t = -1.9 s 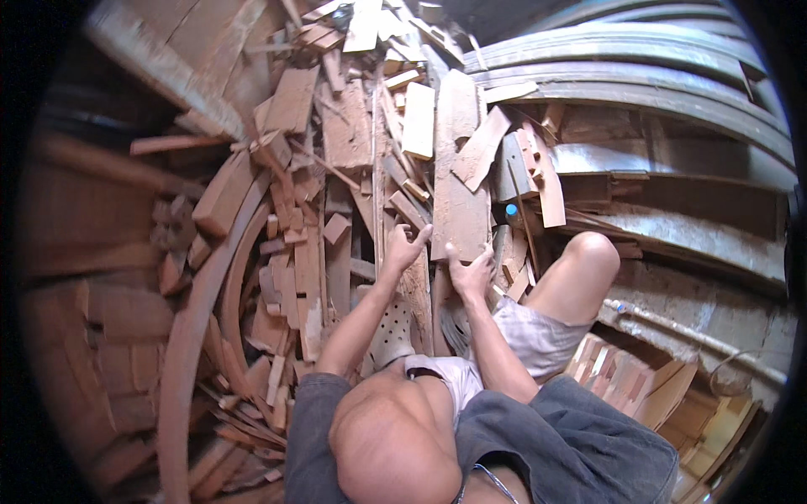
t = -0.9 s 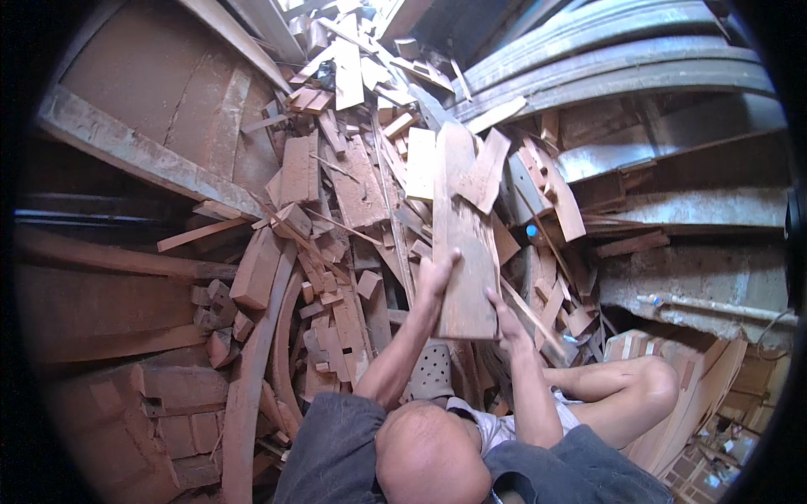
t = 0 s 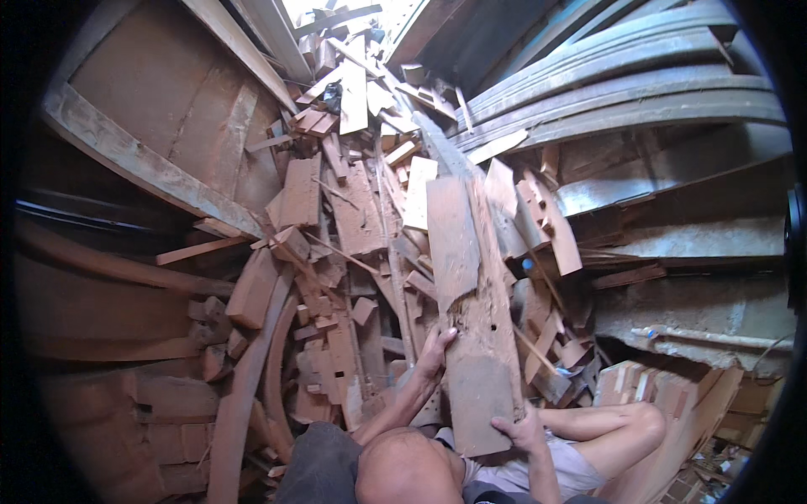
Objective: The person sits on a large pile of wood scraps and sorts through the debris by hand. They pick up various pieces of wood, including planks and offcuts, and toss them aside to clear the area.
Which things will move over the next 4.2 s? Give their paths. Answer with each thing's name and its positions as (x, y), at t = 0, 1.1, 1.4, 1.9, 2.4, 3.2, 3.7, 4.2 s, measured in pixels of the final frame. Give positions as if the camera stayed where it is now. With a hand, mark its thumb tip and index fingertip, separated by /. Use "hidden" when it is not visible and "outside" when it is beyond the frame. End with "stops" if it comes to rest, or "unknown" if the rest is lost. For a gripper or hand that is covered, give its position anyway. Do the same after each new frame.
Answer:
thick dusty wooden beam: hidden (479, 247) (482, 243) (481, 244) (481, 331) hidden hidden hidden
left hand: (453, 330)/(461, 320) (370, 309)/(379, 305) (405, 328)/(411, 325) (377, 305)/(388, 302) (467, 322)/(471, 320) (344, 234)/(343, 223) (360, 323)/(368, 321) (330, 323)/(343, 321)
right hand: (494, 424)/(507, 403) (487, 292)/(518, 273) (492, 275)/(523, 268) (485, 286)/(518, 259) (497, 398)/(518, 374) (437, 210)/(463, 173) (496, 270)/(511, 266) (560, 246)/(582, 246)

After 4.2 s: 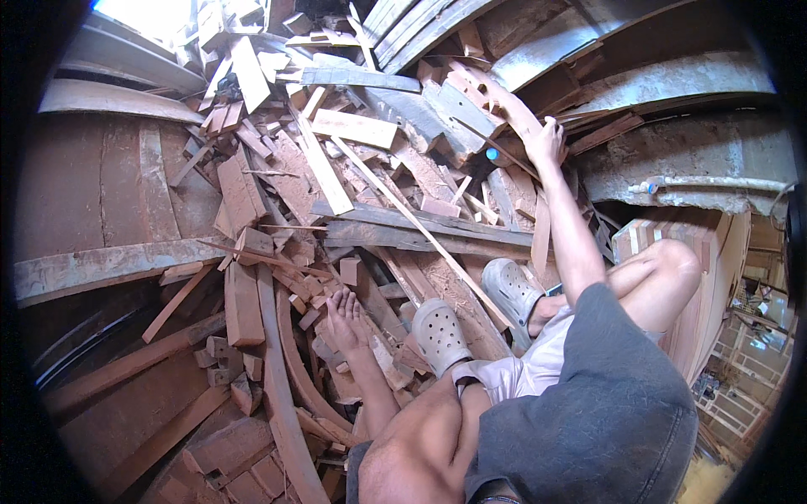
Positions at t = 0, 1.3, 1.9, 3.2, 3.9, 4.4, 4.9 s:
broad grey-brown board: hidden hidden (605, 309) (571, 296) (589, 312) (590, 294) (607, 276)
left hand: (326, 302)/(339, 292) (375, 248)/(393, 245) (360, 182)/(371, 185) (336, 157)/(354, 153) (596, 257)/(577, 250) (582, 297)/(575, 302) (599, 270)/(582, 275)
right hand: (525, 127)/(549, 119) outside (641, 320)/(640, 319) (567, 335)/(592, 310) (598, 365)/(607, 342) (593, 331)/(601, 307) (598, 326)/(603, 300)

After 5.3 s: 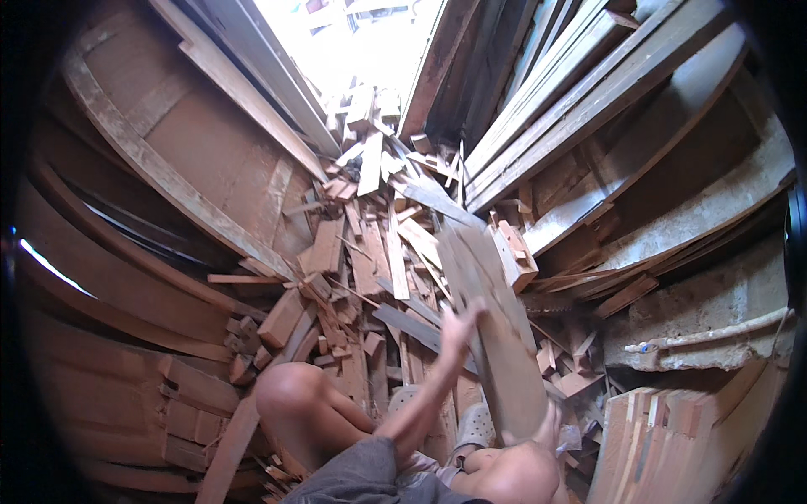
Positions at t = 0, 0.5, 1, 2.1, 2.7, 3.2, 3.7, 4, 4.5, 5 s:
bundle of long grey slats: (422, 328) (422, 328) (422, 328) (465, 346) (446, 317) (424, 334) (423, 339) (425, 328) (378, 95) hidden
left hand: (482, 300)/(463, 295) (299, 156)/(277, 131) (316, 278)/(319, 263) (397, 360)/(403, 364) (431, 342)/(432, 335) (418, 362)/(410, 351) (426, 354)/(420, 347) (455, 363)/(454, 360) (262, 130)/(255, 140) (382, 357)/(381, 354)
right hand: (511, 420)/(538, 388) (406, 266)/(434, 215) (521, 381)/(530, 377) (463, 381)/(478, 361) (432, 388)/(459, 363) (421, 403)/(444, 365) (459, 405)/(472, 379) (477, 412)/(484, 395) (399, 150)/(408, 142) (515, 379)/(521, 382)

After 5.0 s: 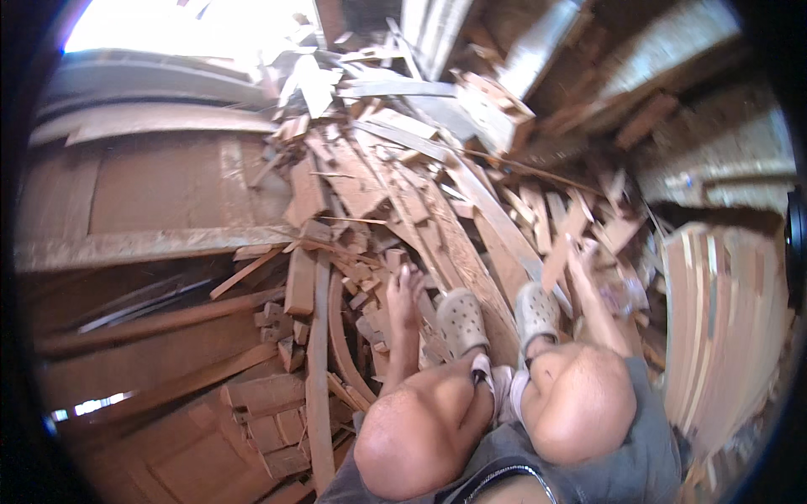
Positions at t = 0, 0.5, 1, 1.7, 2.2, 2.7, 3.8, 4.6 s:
flat light wooden strip: (562, 246) (522, 250) (512, 250) (437, 279) (452, 253) (469, 236) (476, 225) (471, 221)
short reddish wood board: (618, 234) (618, 234) (618, 234) (622, 231) (464, 268) (440, 303) (434, 295) (438, 290)
left hand: (407, 270)/(408, 266) (449, 241)/(453, 239) (454, 286)/(451, 277) (390, 341)/(388, 331) (402, 326)/(399, 319) (404, 320)/(401, 313) (418, 323)/(415, 312) (427, 312)/(420, 300)
right hand: (563, 238)/(570, 239) (511, 252)/(505, 250) (468, 296)/(467, 301) (612, 240)/(607, 246) (481, 306)/(478, 308) (431, 346)/(450, 347) (591, 256)/(602, 251) (597, 197)/(597, 210)

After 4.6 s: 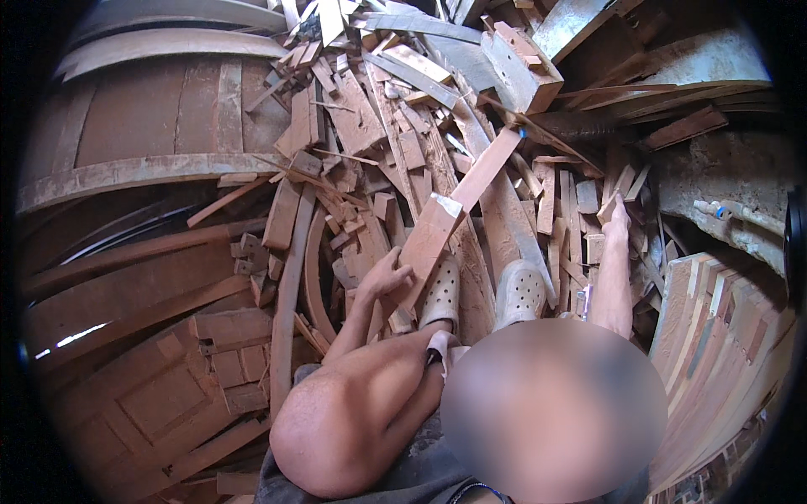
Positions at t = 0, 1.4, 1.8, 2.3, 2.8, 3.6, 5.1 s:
flat light wooden strip: (477, 179) (489, 173) (487, 170) (377, 179) (196, 34) hidden hidden
short reddish wood board: (425, 246) (459, 215) (441, 217) (358, 253) hidden hidden hidden
short narrow wood stick: (617, 194) (423, 270) (408, 279) (359, 323) hidden hidden hidden
left hand: (409, 267)/(405, 251) (427, 260)/(425, 247) (414, 274)/(409, 252) (361, 318)/(356, 294) outside (335, 300)/(312, 300) (382, 280)/(384, 279)
right hand: (619, 191)/(616, 204) (416, 293)/(443, 282) (454, 262)/(464, 256) (522, 268)/(529, 258) (548, 277)/(555, 271) (565, 266)/(570, 264) (568, 233)/(588, 240)

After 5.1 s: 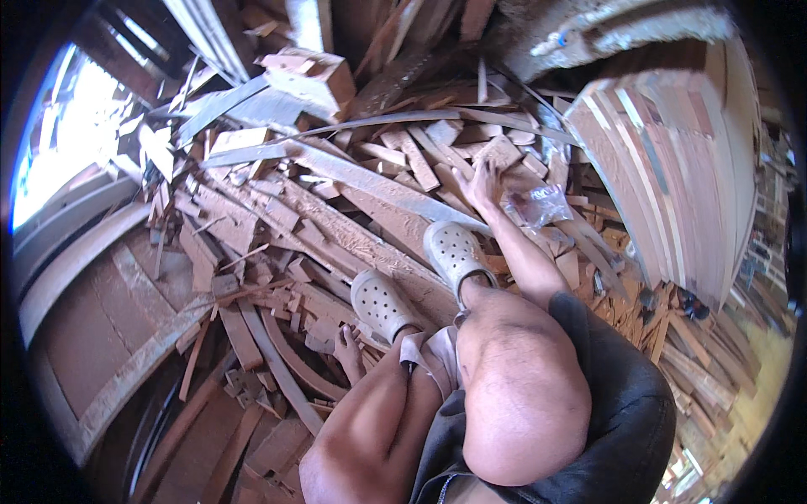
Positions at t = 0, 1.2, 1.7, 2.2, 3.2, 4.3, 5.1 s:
small rectangular wood block: (498, 155) (555, 220) (554, 191) (533, 183) (529, 193) stops
clear plastic bag: (540, 205) (510, 212) (500, 179) (455, 145) stops
dusty plastic bottle with blue cap: (533, 244) (533, 244) (511, 228) (494, 208) (492, 194) hidden hidden
long grey wooden stick: hidden hidden hidden hidden (558, 141) (558, 141) (543, 153)
right hand: (454, 174)/(478, 163) (556, 226)/(572, 215) (557, 194)/(563, 194) (554, 183)/(556, 197) (537, 193)/(548, 203) (530, 187)/(544, 206) (539, 157)/(553, 156)

